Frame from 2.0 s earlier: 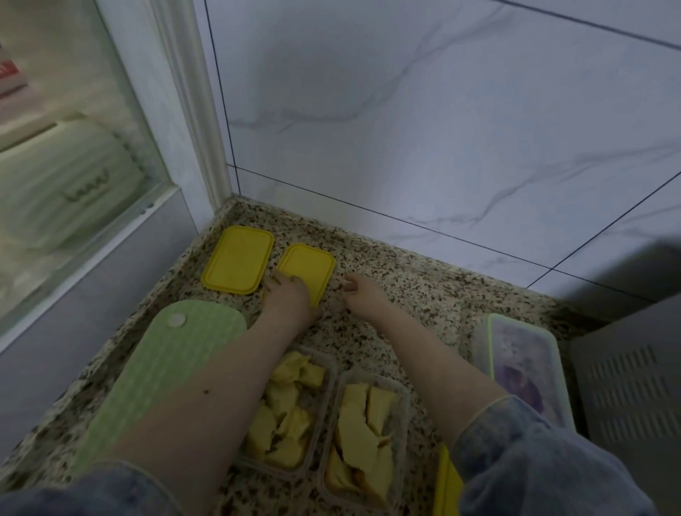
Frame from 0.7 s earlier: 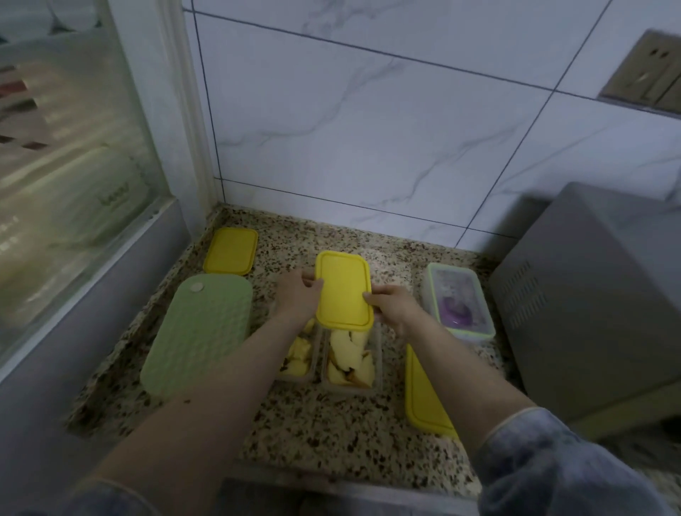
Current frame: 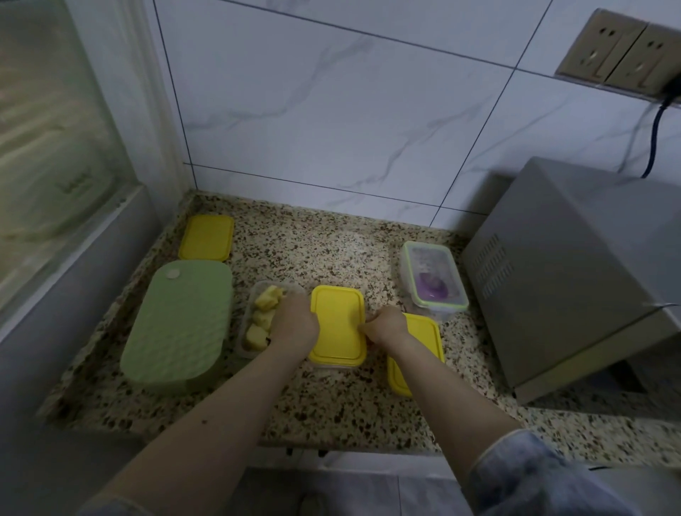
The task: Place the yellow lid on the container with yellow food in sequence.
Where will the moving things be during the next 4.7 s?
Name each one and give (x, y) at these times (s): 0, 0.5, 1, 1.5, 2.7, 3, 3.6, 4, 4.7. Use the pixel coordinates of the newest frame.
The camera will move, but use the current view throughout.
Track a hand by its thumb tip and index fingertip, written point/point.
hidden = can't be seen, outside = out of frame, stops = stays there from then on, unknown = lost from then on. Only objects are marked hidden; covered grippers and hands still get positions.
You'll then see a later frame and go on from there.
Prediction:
yellow rectangular lid: (337, 325) (344, 328) (343, 328) (342, 328) (342, 326) (342, 323) (345, 304) (345, 304) (339, 297)
clear container with yellow food slices: (337, 338) (337, 338) (337, 338) (337, 338) (341, 336) (340, 333) (344, 313) (344, 313) (340, 305)
left hand: (306, 311)/(305, 320) (310, 314)/(313, 324) (330, 351)/(333, 281) (327, 362)/(336, 285) (327, 361)/(320, 301) (329, 355)/(320, 301) (328, 353)/(326, 329) (333, 347)/(336, 322) (289, 280)/(310, 264)
right hand: (363, 327)/(371, 334) (364, 336)/(370, 337) (353, 353)/(361, 288) (352, 368)/(355, 289) (350, 365)/(360, 302) (352, 361)/(359, 310) (371, 341)/(358, 332) (369, 340)/(354, 315) (359, 289)/(344, 282)

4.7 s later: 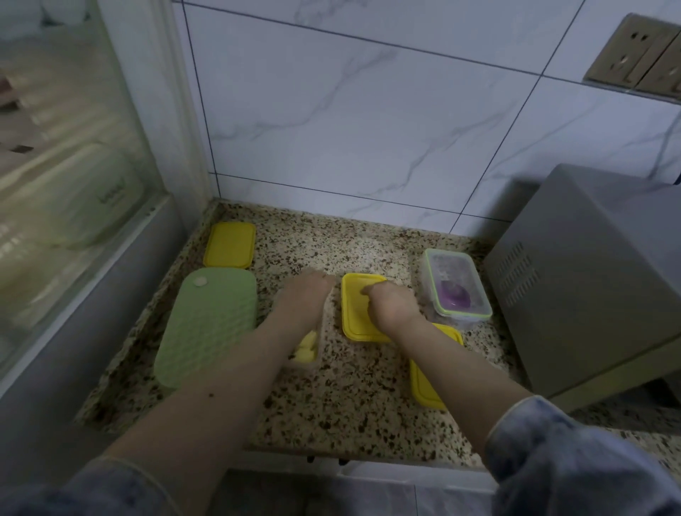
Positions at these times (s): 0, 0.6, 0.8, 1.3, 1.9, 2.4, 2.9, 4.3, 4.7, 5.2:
yellow rectangular lid: (230, 245) (230, 245) (230, 245) (229, 243) (272, 215) (292, 255) (304, 320) (304, 327) stops
left hand: (313, 288)/(333, 272) (264, 249)/(268, 251) (260, 249)/(257, 241) (257, 257)/(228, 238) (253, 206)/(252, 211) (267, 241)/(261, 241) (272, 297)/(275, 298) (289, 357)/(294, 281) (289, 354)/(293, 288) (291, 357)/(293, 279)
right hand: (382, 298)/(366, 291) (317, 249)/(311, 244) (301, 245)/(294, 242) (293, 246)/(282, 238) (280, 211)/(293, 213) (309, 243)/(317, 238) (334, 312)/(330, 324) (317, 360)/(313, 283) (315, 357)/(311, 285) (313, 362)/(313, 288)

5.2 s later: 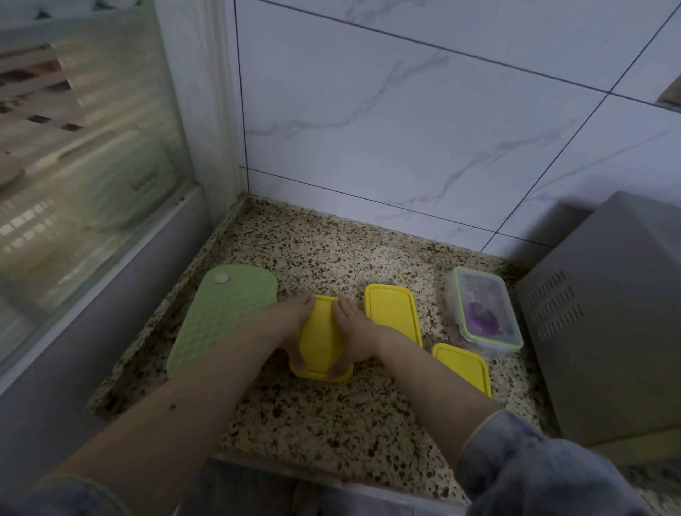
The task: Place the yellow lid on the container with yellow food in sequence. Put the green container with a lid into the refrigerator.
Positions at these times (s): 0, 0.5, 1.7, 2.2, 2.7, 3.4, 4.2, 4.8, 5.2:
green lunch box with textured lid: (222, 322) (222, 322) (222, 322) (222, 322) (232, 328) (253, 292) (336, 263) (425, 209) (622, 220)
left hand: (306, 367)/(314, 285) (317, 324)/(298, 292) (322, 324)/(300, 294) (232, 293)/(225, 252) (199, 298)/(185, 321) (228, 253)/(210, 262) (306, 213)/(308, 235) (365, 181)/(363, 203) (528, 163)/(531, 187)
right hand: (327, 375)/(334, 296) (335, 332)/(347, 300) (336, 339)/(346, 303) (303, 292)/(310, 275) (265, 305)/(279, 309) (285, 268)/(288, 281) (386, 224)/(372, 235) (495, 183)/(485, 198) outside

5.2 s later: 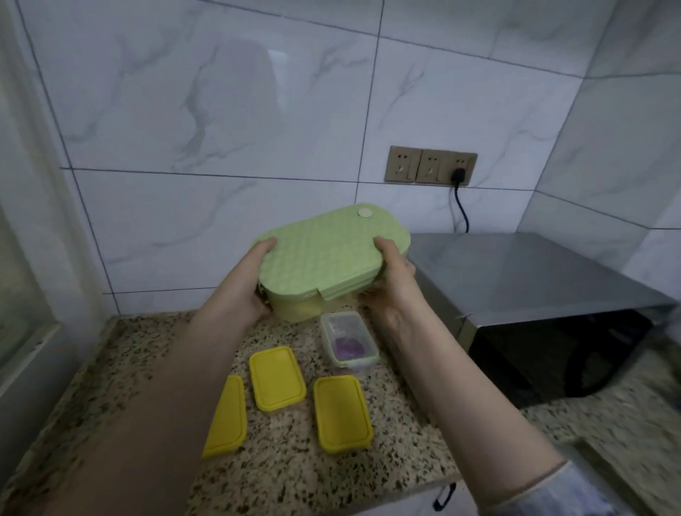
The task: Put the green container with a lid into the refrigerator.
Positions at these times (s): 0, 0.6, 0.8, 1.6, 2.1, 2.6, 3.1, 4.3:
green lunch box with textured lid: (331, 257) (660, 308) outside hidden hidden hidden hidden hidden
left hand: (281, 241)/(291, 252) (574, 261)/(582, 277) outside unknown
right hand: (371, 238)/(382, 251) outside outside unknown

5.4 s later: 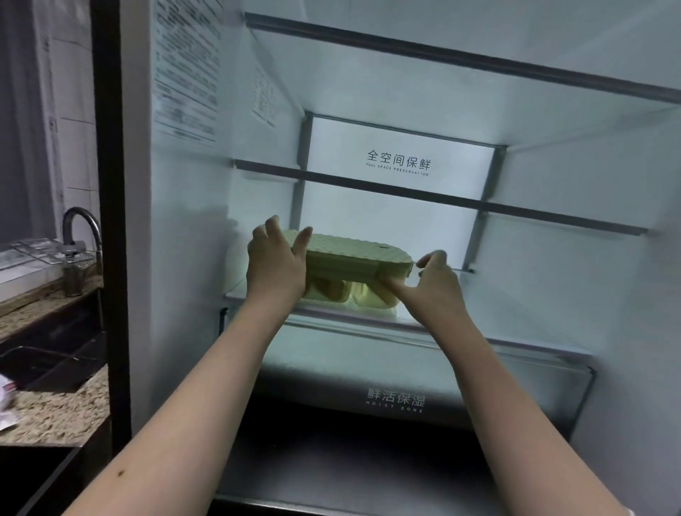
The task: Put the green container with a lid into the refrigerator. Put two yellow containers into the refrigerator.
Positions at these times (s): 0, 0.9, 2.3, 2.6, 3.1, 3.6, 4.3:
green lunch box with textured lid: (343, 267) (340, 244) (339, 235) (337, 238) (342, 250) (342, 250) hidden
left hand: (311, 226)/(275, 212) (311, 235)/(309, 238) (313, 239)/(309, 206) (329, 248)/(321, 220) (352, 255)/(342, 254) (135, 376)/(129, 349) unknown
right hand: (377, 272)/(415, 264) (385, 254)/(377, 236) (383, 260)/(372, 219) (376, 267)/(376, 235) (375, 266)/(371, 272) (164, 343)/(186, 338) unknown

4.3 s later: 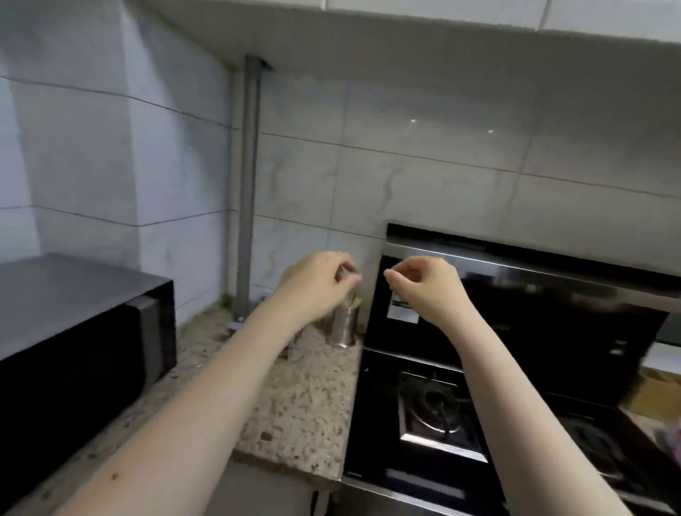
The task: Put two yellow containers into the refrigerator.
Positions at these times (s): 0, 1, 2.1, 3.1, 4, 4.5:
yellow rectangular lid: hidden hidden hidden hidden outside (54, 260)
clear container with yellow food slices: hidden hidden outside hidden outside (83, 273)
left hand: (362, 274)/(356, 272) outside unknown
right hand: (387, 272)/(388, 283) outside outside outside outside (107, 250)/(111, 244)

